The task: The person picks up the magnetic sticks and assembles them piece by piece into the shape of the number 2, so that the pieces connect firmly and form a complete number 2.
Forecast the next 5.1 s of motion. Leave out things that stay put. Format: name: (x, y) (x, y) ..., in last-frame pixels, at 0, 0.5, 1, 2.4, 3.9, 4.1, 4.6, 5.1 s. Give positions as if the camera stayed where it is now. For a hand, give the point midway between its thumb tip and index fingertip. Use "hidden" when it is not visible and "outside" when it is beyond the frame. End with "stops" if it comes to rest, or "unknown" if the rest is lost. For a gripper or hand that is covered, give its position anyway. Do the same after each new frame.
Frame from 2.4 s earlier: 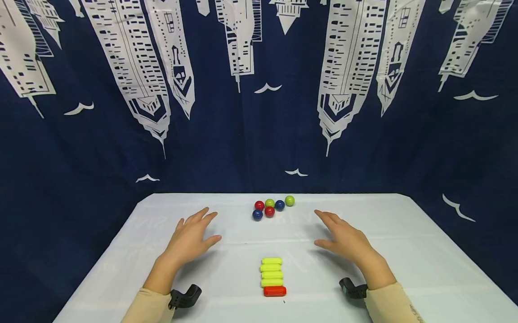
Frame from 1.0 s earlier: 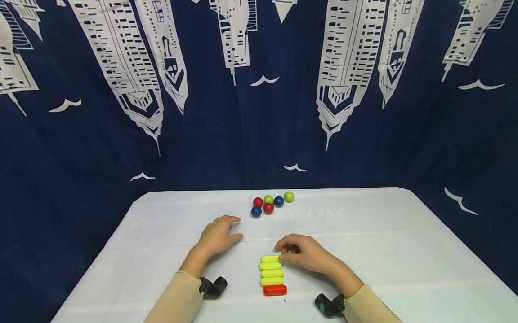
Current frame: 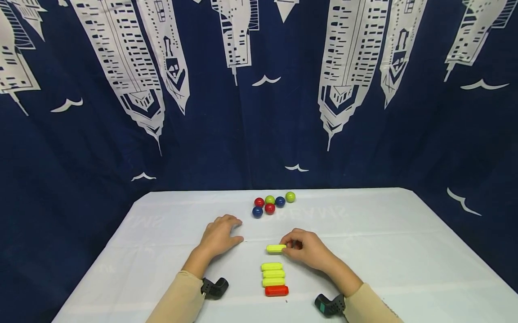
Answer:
yellow magnetic stick: (276, 249) (279, 236) (280, 236) (280, 235) (276, 236) stops
blue magnetic ball: (257, 212) (257, 212) (257, 212) (257, 219) (260, 235) stops
left hand: (248, 230) (251, 220) (260, 209) (264, 219) (266, 236) stops
right hand: (288, 249) (291, 236) (291, 236) (292, 235) (287, 236) stops

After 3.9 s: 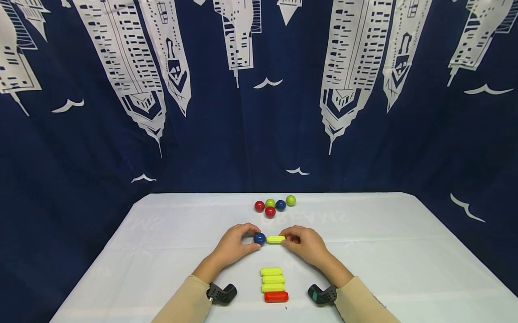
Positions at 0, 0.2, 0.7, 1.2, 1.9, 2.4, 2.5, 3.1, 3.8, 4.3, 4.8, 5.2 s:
red magnetic ball: (270, 212) (270, 212) (270, 212) (270, 212) (270, 212) (269, 212) (270, 212) (272, 214) (281, 223) (287, 234) stops
right hand: (287, 240) (287, 240) (286, 239) (285, 239) (286, 222) (276, 211) (275, 211) (276, 214) (284, 223) (291, 235) stops

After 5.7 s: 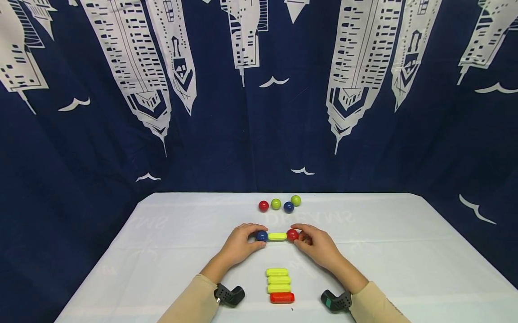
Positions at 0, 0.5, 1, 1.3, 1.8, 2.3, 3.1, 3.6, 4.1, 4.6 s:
yellow magnetic stick: (277, 272) (277, 272) (277, 272) (277, 271) (277, 270) (277, 269) (303, 250) (303, 247) (301, 248) (298, 250)
right hand: (299, 235) (293, 248) (285, 271) (287, 269) (287, 269) (289, 270) (315, 257) (315, 254) (311, 257) (308, 259)

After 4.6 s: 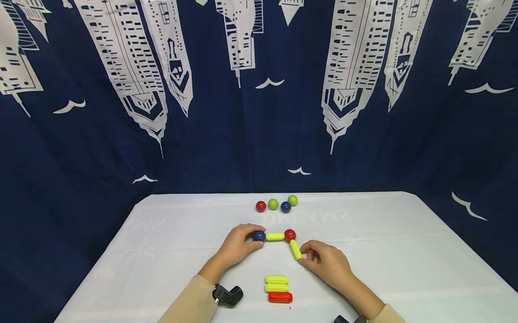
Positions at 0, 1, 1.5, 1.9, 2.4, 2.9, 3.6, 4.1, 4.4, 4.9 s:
blue magnetic ball: (286, 206) (286, 206) (286, 206) (286, 206) (286, 206) (286, 206) (285, 206) (285, 211) (287, 212) (291, 218)
right hand: (305, 258) (304, 257) (304, 257) (304, 257) (305, 255) (309, 225) (292, 205) (290, 210) (291, 212) (295, 218)

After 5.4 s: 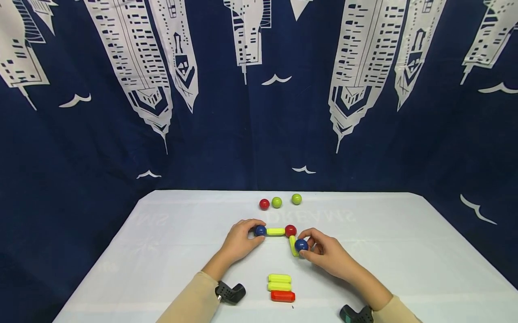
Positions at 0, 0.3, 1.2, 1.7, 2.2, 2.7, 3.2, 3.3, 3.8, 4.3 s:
blue magnetic ball: (301, 246) (301, 256) stops
right hand: (305, 247) (304, 258) (303, 260) (308, 232) (297, 224) (295, 228) (295, 228) (295, 228) (295, 228) (300, 234)

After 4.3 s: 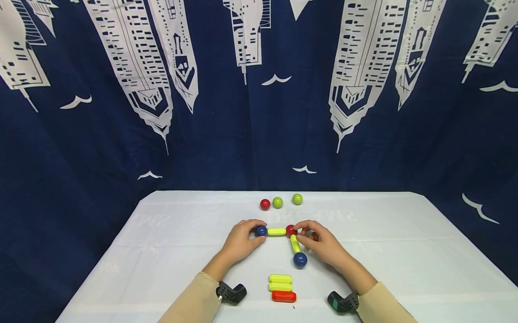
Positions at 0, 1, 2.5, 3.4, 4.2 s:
yellow magnetic stick: (280, 278) (280, 278) (280, 278) (280, 277) (275, 264)
left hand: (271, 230) (270, 229) (283, 275) (281, 277) (275, 265)
right hand: (300, 234) (302, 258) stops

